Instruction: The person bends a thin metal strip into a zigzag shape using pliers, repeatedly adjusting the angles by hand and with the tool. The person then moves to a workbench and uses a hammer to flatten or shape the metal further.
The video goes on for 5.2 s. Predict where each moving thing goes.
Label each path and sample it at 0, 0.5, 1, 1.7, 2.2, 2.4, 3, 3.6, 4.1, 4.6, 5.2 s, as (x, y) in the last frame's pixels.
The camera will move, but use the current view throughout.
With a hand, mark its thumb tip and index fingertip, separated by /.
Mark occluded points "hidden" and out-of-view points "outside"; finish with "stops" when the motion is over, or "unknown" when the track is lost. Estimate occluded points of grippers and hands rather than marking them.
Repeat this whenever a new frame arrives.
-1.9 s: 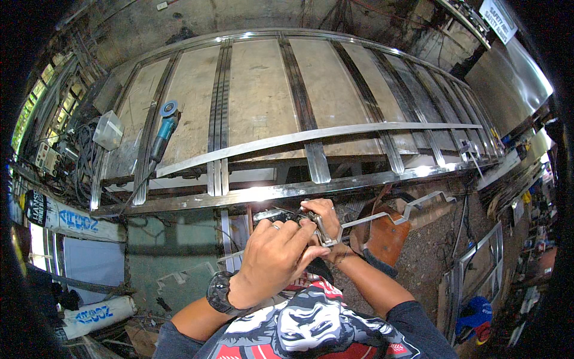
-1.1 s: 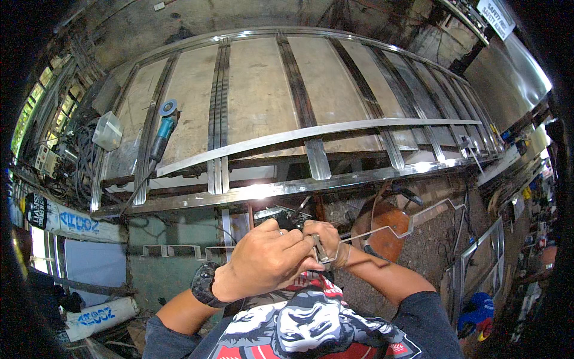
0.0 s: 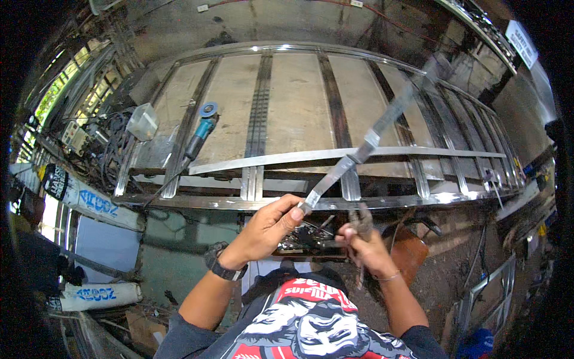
zigzag metal strip: (305, 206) (272, 178) (304, 194) (318, 224) (344, 281) (344, 293) (339, 304) (338, 297) (336, 274) (331, 241) (326, 240)
locking pliers: (361, 238) (359, 232) (341, 236) (345, 240) (357, 270) (355, 282) (346, 298) (346, 287) (341, 266) (363, 241) (347, 249)
left hand: (300, 212)/(306, 214) (252, 164)/(286, 194) (293, 195)/(308, 204) (329, 237)/(316, 217) (344, 285)/(335, 251) (343, 296)/(336, 263) (334, 309)/(338, 275) (336, 304)/(336, 269) (334, 277)/(332, 249) (329, 251)/(325, 222) (329, 251)/(328, 228)
right hand: (344, 231)/(338, 230) (369, 230)/(341, 214) (330, 269)/(318, 229) (333, 261)/(324, 232) (332, 274)/(332, 264) (327, 291)/(326, 275) (314, 302)/(308, 289) (319, 292)/(310, 276) (324, 266)/(314, 244) (342, 248)/(334, 239) (326, 265)/(326, 254)

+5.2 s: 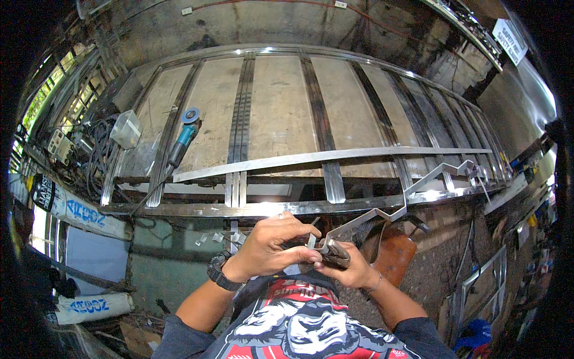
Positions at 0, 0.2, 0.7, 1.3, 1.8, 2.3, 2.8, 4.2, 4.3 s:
zigzag metal strip: (312, 246) (311, 243) (312, 246) (316, 261) (314, 261) (302, 247) (298, 242) (311, 272) (311, 272)
locking pliers: (335, 253) (333, 251) (330, 255) (330, 267) (327, 259) (330, 247) (351, 236) (330, 267) (330, 267)
left hand: (316, 257)/(315, 234) (314, 255)/(313, 233) (314, 258)/(314, 237) (316, 273)/(312, 251) (314, 271)/(307, 247) (303, 257)/(295, 236) (301, 250)/(294, 228) (309, 284)/(305, 265) (310, 285)/(306, 265)
right hand: (314, 270)/(314, 259) (312, 269)/(312, 259) (311, 274)/(311, 263) (312, 285)/(308, 275) (313, 278)/(307, 259) (318, 263)/(315, 249) (344, 254)/(331, 228) (316, 280)/(316, 254) (316, 280)/(316, 253)

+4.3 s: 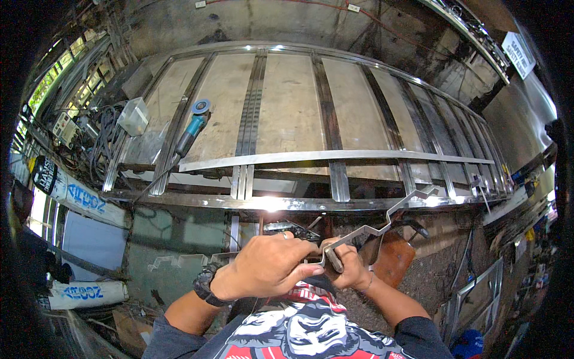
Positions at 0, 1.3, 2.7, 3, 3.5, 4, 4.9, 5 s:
zigzag metal strip: (316, 262) (323, 258) (317, 246) (309, 236) (271, 195) (258, 176) (184, 238) (183, 246)
locking pliers: (334, 259) (325, 252) (329, 235) (331, 227) (342, 223) (334, 226) (342, 195) (341, 197)
left hand: (317, 273)/(313, 254) (325, 269)/(312, 265) (318, 255)/(310, 236) (307, 245)/(301, 227) (259, 180)/(284, 167) (254, 168)/(273, 166) (166, 238)/(180, 225) (165, 247)/(178, 232)
right hand: (319, 272)/(321, 245) (303, 267)/(316, 255) (317, 235)/(320, 205) (323, 234)/(326, 210) (339, 236)/(331, 217) (334, 225)/(320, 225) (337, 207)/(348, 190) (337, 211)/(348, 193)

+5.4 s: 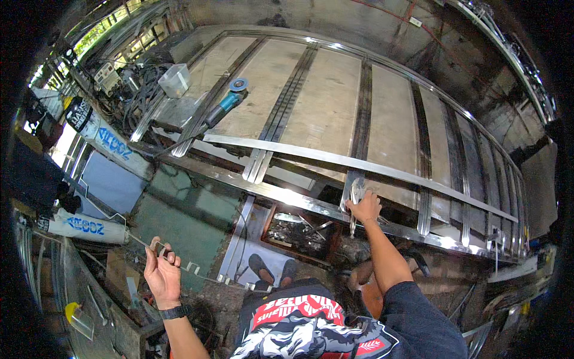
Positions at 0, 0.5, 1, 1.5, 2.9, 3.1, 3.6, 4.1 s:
zigzag metal strip: (163, 251) (145, 268) (133, 289) (135, 344) (126, 326) (121, 321) (127, 309) (130, 315)
locking pliers: (356, 199) (331, 179) (289, 178) (205, 211) (88, 266) (88, 275) stops
short flat metal bar: outside outside outside outside outside outside (106, 315) (99, 312)
left hand: (145, 248)/(155, 237) (132, 274)/(140, 259) (124, 294)/(128, 279) (130, 352)/(128, 343) (128, 329)/(127, 327) (122, 323)/(122, 322) (128, 315)/(128, 314) (129, 318)/(133, 318)
right hand: (347, 202)/(367, 196) (330, 189)/(335, 171) (276, 179)/(279, 173) (194, 216)/(199, 204) (91, 269)/(85, 271) (89, 278)/(86, 280) (118, 298)/(119, 300) (102, 294)/(105, 298)

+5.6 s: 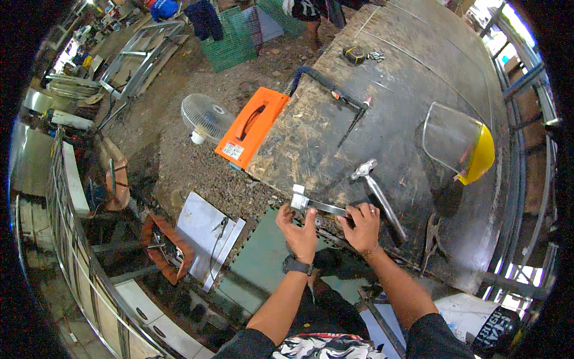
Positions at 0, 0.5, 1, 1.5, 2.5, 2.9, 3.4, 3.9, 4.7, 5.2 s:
zigzag metal strip: (300, 203) (305, 213) (298, 210) (297, 208) (304, 206) (295, 222) (310, 217) (315, 219) (327, 215) (327, 214)
steel ball-peen hammer: (378, 194) (378, 194) (378, 194) (375, 190) (332, 205) (332, 210) (339, 206) (336, 203) (335, 209) (339, 210)
left hand: (310, 209)/(285, 203) (315, 213)/(288, 204) (314, 209)/(286, 202) (314, 206)/(284, 198) (311, 211)/(296, 199) (315, 221)/(305, 219) (310, 225)/(292, 212) (311, 221)/(306, 226) (320, 219)/(318, 224) (321, 219)/(319, 223)
right hand: (340, 218)/(348, 208) (340, 227)/(343, 216) (348, 212)/(357, 193) (373, 203)/(381, 192) (336, 220)/(346, 209) (336, 225)/(344, 211) (340, 217)/(345, 201) (343, 215)/(344, 197) (348, 218)/(338, 202) (351, 219)/(343, 203)

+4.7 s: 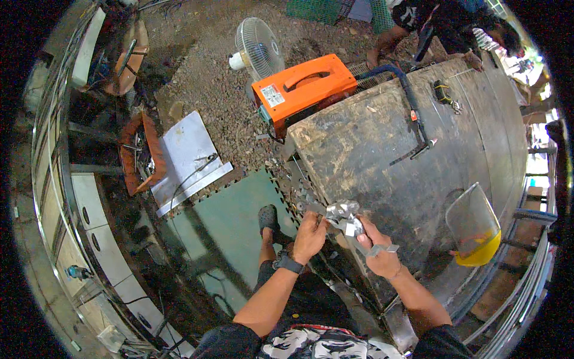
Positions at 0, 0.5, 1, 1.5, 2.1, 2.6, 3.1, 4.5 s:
steel ball-peen hammer: (355, 223) (357, 225) (361, 222) (365, 218) (367, 226) (370, 223) (377, 226) (371, 228)
left hand: (325, 218)/(319, 220) (328, 219)/(322, 222) (327, 226)/(327, 211) (330, 228)/(335, 211) (326, 228)/(336, 212) (325, 231)/(332, 215) (326, 229)/(332, 213) (329, 230)/(337, 215)
right hand: (360, 237)/(360, 216) (362, 239)/(363, 219) (362, 235)/(365, 219) (365, 230)/(367, 214) (373, 239)/(371, 220) (373, 242)/(373, 221) (373, 245)/(376, 233) (373, 234)/(370, 215)

